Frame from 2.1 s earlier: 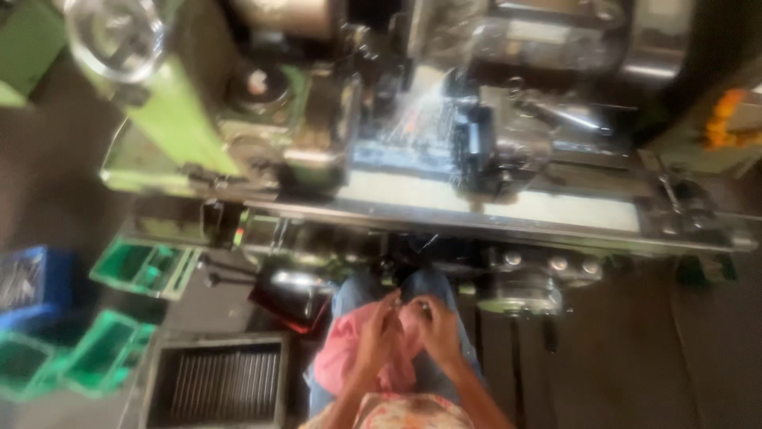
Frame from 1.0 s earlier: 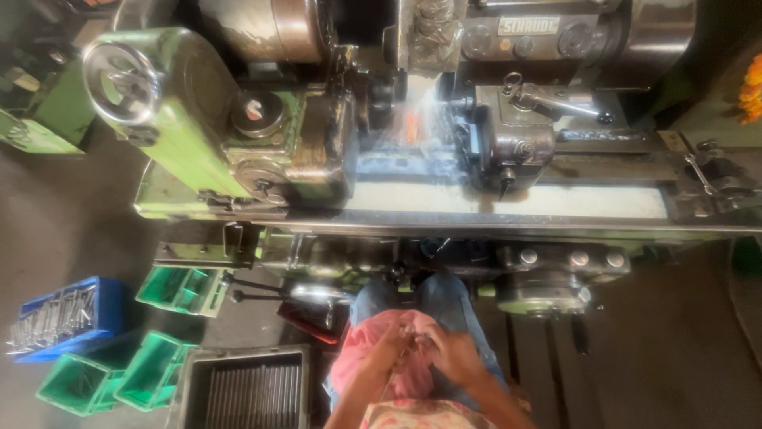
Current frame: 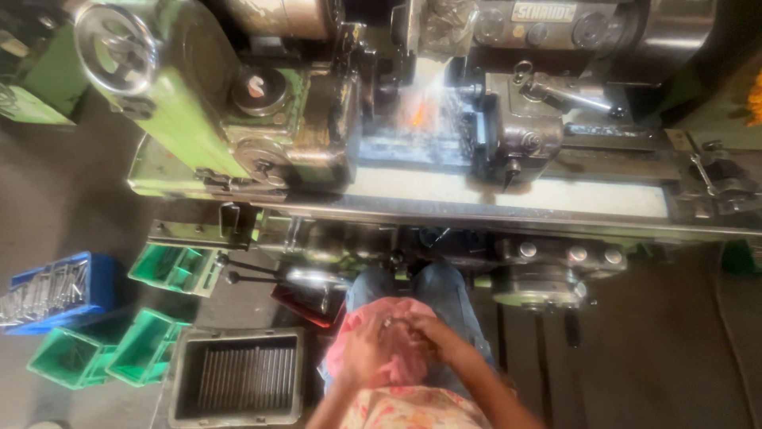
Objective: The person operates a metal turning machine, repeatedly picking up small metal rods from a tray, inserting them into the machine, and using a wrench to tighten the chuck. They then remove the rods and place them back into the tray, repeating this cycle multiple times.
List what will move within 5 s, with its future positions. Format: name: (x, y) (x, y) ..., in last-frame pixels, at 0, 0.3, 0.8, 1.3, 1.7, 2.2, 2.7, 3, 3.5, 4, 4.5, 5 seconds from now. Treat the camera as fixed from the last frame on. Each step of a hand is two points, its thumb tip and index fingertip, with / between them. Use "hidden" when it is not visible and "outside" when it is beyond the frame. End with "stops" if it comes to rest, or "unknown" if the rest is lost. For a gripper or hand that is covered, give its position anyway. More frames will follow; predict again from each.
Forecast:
steel rod: hidden hidden (378, 371) (374, 363) (371, 357) (393, 314) (401, 314) (405, 292) (438, 125) (441, 102) (438, 111) (435, 104)
steel rod: hidden hidden hidden hidden hidden hidden (429, 89) (429, 89) (429, 89) (436, 99) (433, 122) (434, 117)
round steel drive collar: hidden hidden (376, 319) (382, 335) (378, 309) (384, 271) (392, 272) (399, 247) (406, 190) (412, 142) (417, 102) (413, 96)
round steel drive collar: hidden hidden hidden hidden hidden hidden (399, 89) (399, 89) (399, 89) (400, 106) (401, 120) (400, 118)
small hex key wrench: (405, 322) (403, 321) (400, 321) (406, 343) (402, 306) (403, 273) hidden hidden hidden hidden hidden hidden
chrome tailstock lever with black knob: (579, 101) (579, 101) (579, 101) (579, 101) (579, 101) (579, 101) (579, 101) (579, 101) (579, 109) (571, 124) (584, 118) (586, 109)
left hand: (390, 331)/(388, 317) (384, 306)/(380, 303) (390, 322)/(387, 324) (395, 347)/(391, 341) (396, 315)/(395, 311) (399, 279)/(400, 281) (410, 279)/(411, 283) (405, 250)/(408, 263) (427, 88)/(430, 92) (432, 94)/(429, 83) (420, 103)/(426, 104) (412, 94)/(414, 98)
right hand: (404, 312)/(401, 320) (414, 306)/(413, 311) (414, 329)/(410, 316) (422, 351)/(409, 345) (406, 316)/(404, 306) (404, 272)/(412, 272) (419, 272)/(419, 267) (507, 242)/(508, 245) (593, 133)/(619, 128) (605, 144)/(621, 141) (616, 146)/(628, 143) (619, 134)/(627, 129)

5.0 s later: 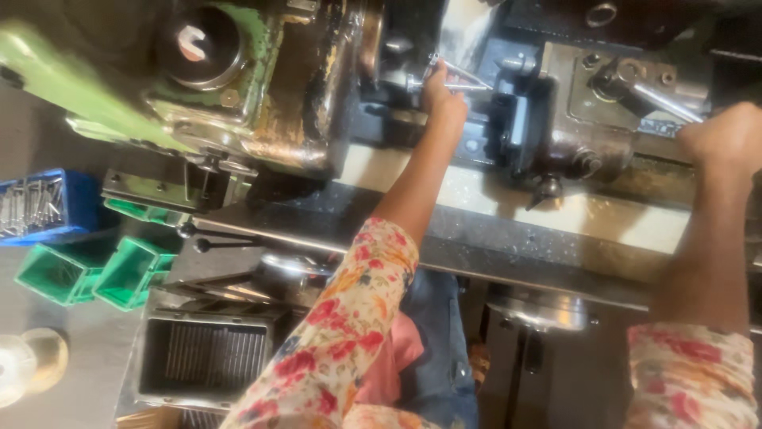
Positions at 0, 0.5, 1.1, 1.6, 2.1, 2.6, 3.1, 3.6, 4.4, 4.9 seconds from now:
steel rod: (462, 74) (459, 68) (462, 59) (465, 55) (464, 55) (462, 53) (462, 53) (462, 53) hidden hidden
steel rod: (458, 87) (456, 83) (452, 69) (450, 69) (449, 72) (413, 72) (271, 194) (300, 264) (336, 351) (337, 354)
round steel drive collar: (412, 83) (411, 82) hidden hidden hidden (388, 70) (266, 175) (328, 302) (346, 336) (341, 339)
chrome tailstock lever with black knob: (664, 102) (664, 103) (668, 103) (649, 117) (669, 108) (672, 110) (672, 110) (672, 110) hidden hidden
left hand: (435, 43)/(437, 47) (432, 39)/(436, 48) (437, 42)/(440, 40) (425, 41)/(431, 40) (422, 34)/(429, 33) (420, 24)/(414, 25) (289, 168)/(287, 166) (347, 297)/(336, 300) (371, 323)/(351, 321) (359, 310)/(353, 318)
right hand: (692, 134)/(705, 129) (700, 136)/(706, 126) (705, 132)/(717, 126) (682, 164)/(692, 161) (696, 130)/(718, 118) (700, 244)/(705, 254) (519, 236)/(522, 238) (400, 312)/(389, 315) (387, 310)/(381, 320) (371, 320)/(373, 323)

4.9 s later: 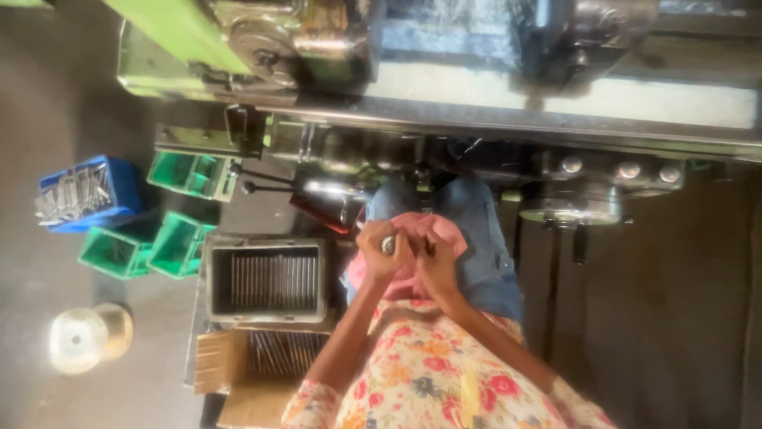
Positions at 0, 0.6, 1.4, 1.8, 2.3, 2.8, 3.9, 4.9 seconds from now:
steel rod: (386, 259) (398, 266) (417, 276) (304, 266) (308, 280) hidden hidden hidden
steel rod: hidden hidden hidden hidden hidden hidden (313, 349) (406, 246)
round steel drive collar: (388, 244) (380, 246) (411, 231) (500, 202) (509, 211) (518, 209) (498, 229) (414, 219)
small hex key wrench: (417, 243) (403, 241) (440, 230) (527, 209) (538, 215) (548, 212) (523, 228) (434, 226)
left hand: (401, 226)/(395, 235) (381, 233)/(392, 238) (404, 238)/(426, 231) (310, 256)/(299, 242) (316, 273)/(294, 266) (347, 327)/(337, 328) (316, 329)/(316, 331) (412, 229)/(416, 231)
right hand: (412, 235)/(413, 240) (418, 238)/(416, 235) (436, 230)/(439, 222) (514, 213)/(526, 205) (524, 218)/(535, 211) (533, 216)/(544, 211) (512, 233)/(521, 231) (430, 229)/(430, 216)

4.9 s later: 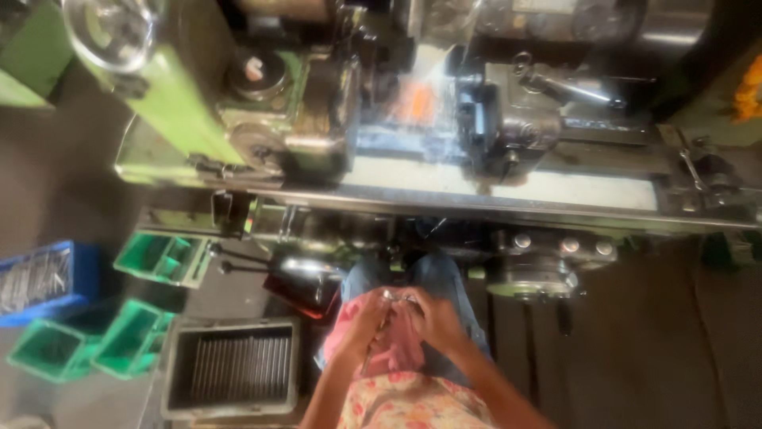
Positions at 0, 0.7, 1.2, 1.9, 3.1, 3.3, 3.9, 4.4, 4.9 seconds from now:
steel rod: hidden hidden hidden hidden hidden (431, 77) (431, 77) (431, 77) (432, 100)
steel rod: (381, 324) (383, 343) (376, 323) (381, 348) (397, 303) (407, 301) (438, 196) (439, 115) (430, 121)
round steel drive collar: (388, 296) (396, 306) (382, 297) (381, 305) (396, 272) (403, 261) (435, 154) hidden hidden
small hex key wrench: (407, 300) (413, 310) (409, 308) (403, 306) (427, 281) hidden hidden hidden hidden
chrome tailstock lever with black knob: (579, 92) (579, 92) (579, 92) (579, 92) (579, 92) (579, 92) (579, 92) (574, 105) (567, 119)
left hand: (386, 306)/(390, 309) (384, 303)/(394, 306) (385, 302)/(391, 296) (392, 305)/(392, 303) (409, 285)/(411, 287) (419, 267)/(419, 275) (437, 161)/(448, 172) (424, 73)/(426, 77) (420, 77)/(423, 80)
right hand: (403, 304)/(403, 291) (408, 316)/(409, 297) (411, 298)/(406, 295) (410, 308)/(408, 299) (432, 282)/(445, 280) (436, 271)/(458, 271) (589, 170)/(590, 191) (601, 120)/(615, 121) (596, 151)/(606, 150)

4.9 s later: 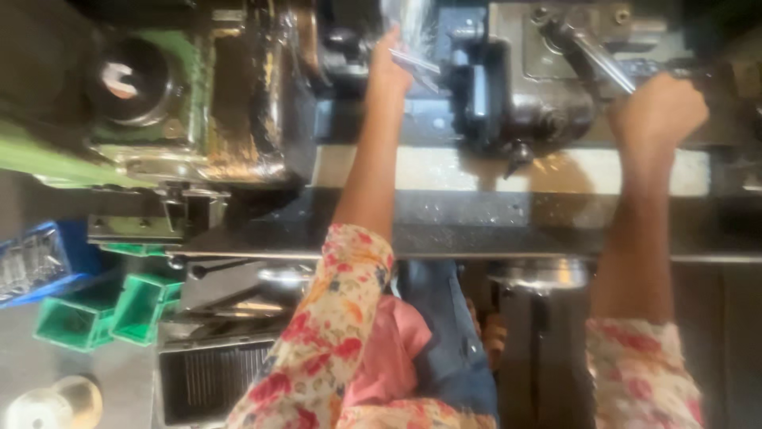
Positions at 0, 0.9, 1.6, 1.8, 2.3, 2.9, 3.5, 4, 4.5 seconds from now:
steel rod: (413, 61) (414, 60) (403, 44) (404, 45) (403, 43) (403, 42) (406, 51) (364, 67) (225, 248)
steel rod: (417, 75) (421, 47) (421, 33) (423, 34) (421, 31) (420, 30) (409, 30) hidden hidden
round steel drive collar: (365, 52) (370, 77) hidden hidden hidden hidden hidden (341, 64) (204, 225)
round steel drive collar: hidden (385, 41) (377, 34) (378, 34) (371, 32) (368, 31) (362, 32) hidden hidden
chrome tailstock lever with black knob: (605, 64) (635, 38) (641, 39) (637, 42) (615, 55) (611, 57) (627, 45) (648, 52) hidden
left hand: (399, 12)/(403, 15) (413, 37)/(394, 21) (416, 31)/(381, 18) (417, 28)/(386, 20) (410, 17)/(388, 10) (407, 20)/(375, 15) (368, 21)/(370, 9) (349, 29)/(365, 25) (201, 228)/(231, 210)
right hand: (638, 102)/(653, 100) (659, 61)/(679, 40) (670, 61)/(696, 38) (677, 71)/(694, 73) (647, 96)/(665, 91) (647, 88)/(661, 86) (663, 62)/(682, 45) (642, 288)/(652, 281) (492, 212)/(503, 209)

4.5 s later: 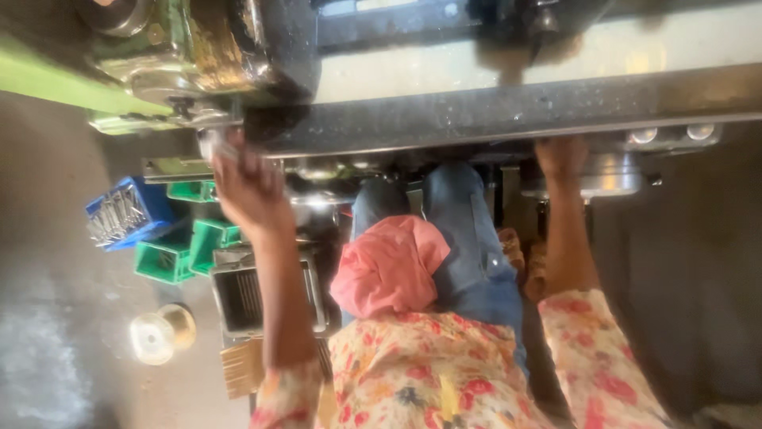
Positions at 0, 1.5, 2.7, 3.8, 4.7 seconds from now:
steel rod: (232, 161) (409, 247) (417, 246) (424, 259) (408, 282)
round steel drive collar: (214, 143) (392, 204) (395, 203) (423, 220) (406, 238)
dark metal measuring gauge: hidden (459, 255) (441, 264) (451, 275) (445, 290)
left hand: (215, 148)/(240, 129) (387, 216)/(402, 216) (413, 233)/(418, 208) (416, 232)/(435, 227) (400, 255)/(411, 264)
right hand: (530, 125)/(544, 121) (459, 255)/(454, 246) (453, 267)/(438, 260) (454, 257)/(441, 258) (461, 285)/(444, 277)

